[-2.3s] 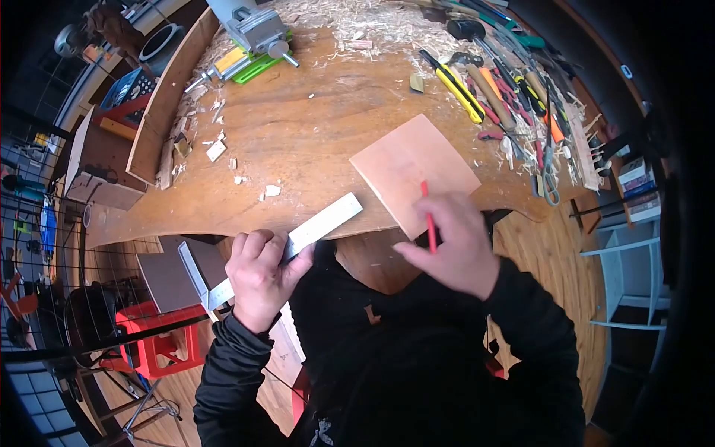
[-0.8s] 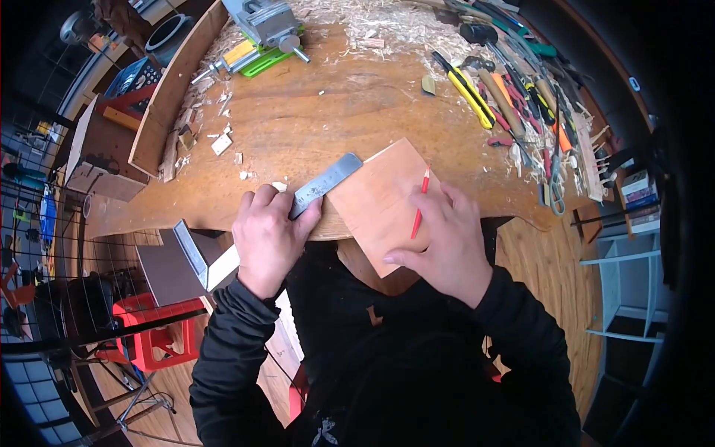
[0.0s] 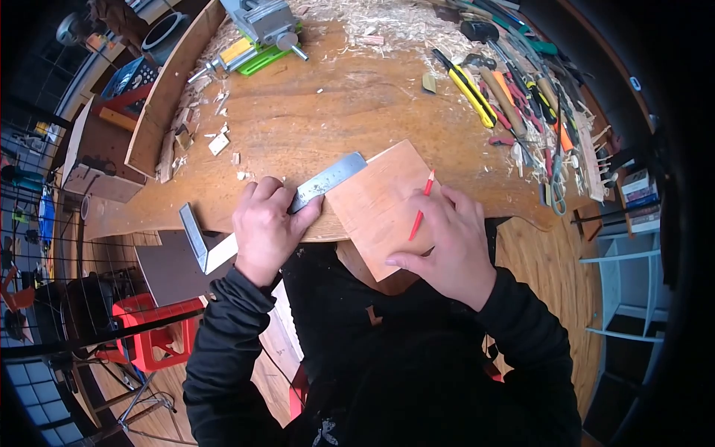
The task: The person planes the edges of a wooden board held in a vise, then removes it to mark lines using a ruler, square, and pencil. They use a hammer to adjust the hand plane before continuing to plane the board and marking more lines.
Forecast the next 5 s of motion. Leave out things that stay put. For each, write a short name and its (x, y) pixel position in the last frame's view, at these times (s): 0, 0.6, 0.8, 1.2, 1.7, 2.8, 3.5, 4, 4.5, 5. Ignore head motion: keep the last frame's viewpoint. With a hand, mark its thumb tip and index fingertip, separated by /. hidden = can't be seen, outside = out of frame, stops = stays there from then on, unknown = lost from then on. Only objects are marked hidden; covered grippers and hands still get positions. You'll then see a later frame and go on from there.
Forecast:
thin wooden board: (391, 208) (391, 208) (391, 208) (391, 208) (391, 208) (391, 208) (394, 207) (394, 159) stops
metal try square: (293, 203) (292, 203) (293, 201) (292, 201) (291, 200) (219, 286) (463, 206) (391, 192) (384, 178) (385, 178)
red pencil: (422, 206) (402, 138) (395, 141) (392, 146) (392, 142) (467, 284) (501, 264) (445, 253) (429, 249) (431, 248)
right hand: (398, 258)/(415, 204) (390, 136)/(390, 147) (383, 135)/(381, 146) (379, 144)/(378, 154) (383, 136)/(377, 144) (428, 299)/(425, 261) (477, 258)/(467, 260) (417, 247)/(407, 255) (404, 240)/(392, 251) (406, 239)/(395, 252)

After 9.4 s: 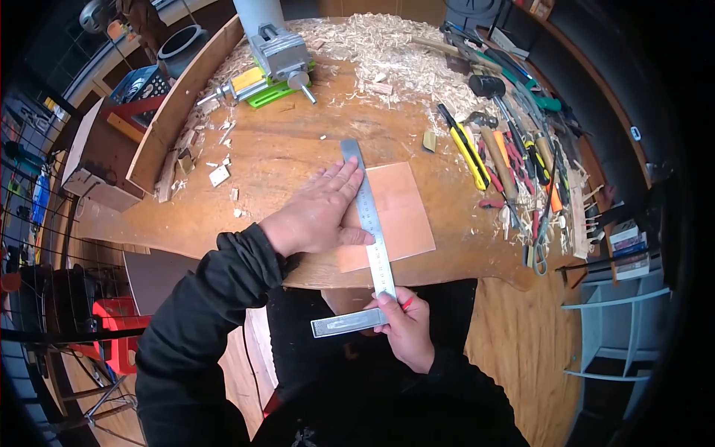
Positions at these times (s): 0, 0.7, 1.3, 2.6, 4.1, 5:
thin wooden board: (378, 217) (377, 216) (377, 216) (377, 216) (364, 232) (367, 232)
metal try square: (373, 232) (373, 233) (373, 232) (314, 221) (314, 283) (321, 283)
red pencil: (407, 303) (406, 304) (407, 303) hidden (424, 277) (424, 277)
right hand: (383, 294)/(373, 297) (383, 294)/(373, 297) (384, 294)/(374, 297) (316, 352)/(316, 336) (410, 273)/(410, 250) (411, 274)/(411, 251)

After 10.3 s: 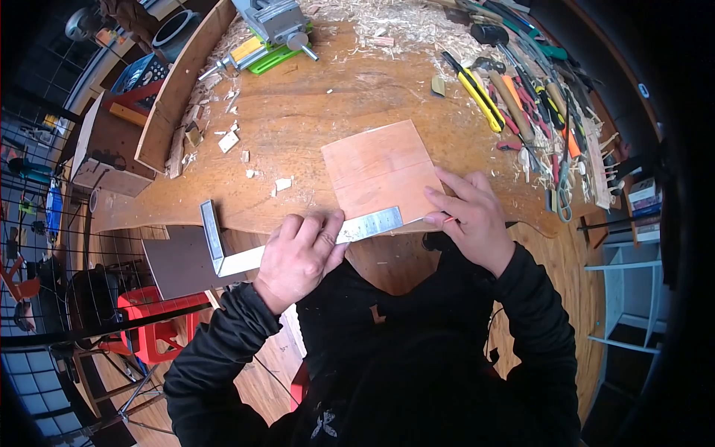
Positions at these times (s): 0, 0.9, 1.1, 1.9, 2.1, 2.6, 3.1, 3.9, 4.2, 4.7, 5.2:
thin wooden board: (383, 181) (384, 181) (383, 181) (383, 187) (383, 186) (426, 197) (422, 205) (409, 210) stops
metal try square: (340, 232) (340, 233) (341, 233) (308, 239) (305, 244) (306, 240) (312, 237) (338, 169) stops
red pencil: (448, 220) (448, 219) (448, 219) (405, 156) (394, 142) (461, 209) (456, 200) (441, 236) stops
right hand: (433, 217)/(431, 192) (433, 217)/(431, 192) (432, 218)/(431, 192) (414, 222)/(414, 166) (401, 199)/(399, 141) (440, 211)/(474, 172) (454, 254)/(439, 178) (416, 258)/(445, 199) unknown

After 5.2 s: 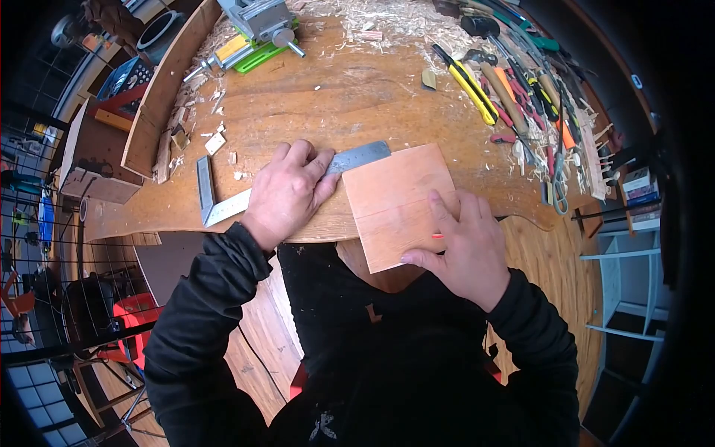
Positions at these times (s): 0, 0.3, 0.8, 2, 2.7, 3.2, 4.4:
thin wooden board: (402, 206) (403, 205) (402, 206) (402, 206) (402, 206) (402, 207) (423, 193)
metal try square: (331, 164) (331, 164) (331, 164) (331, 164) (331, 164) (330, 164) (366, 167)
red pencil: (438, 236) (438, 236) (439, 235) (438, 236) (438, 235) (439, 234) (409, 311)
left hand: (333, 178)/(331, 153) (332, 177)/(330, 152) (331, 177)/(329, 153) (331, 177)/(328, 153) (332, 177)/(329, 153) (330, 176)/(330, 153) (386, 166)/(371, 169)

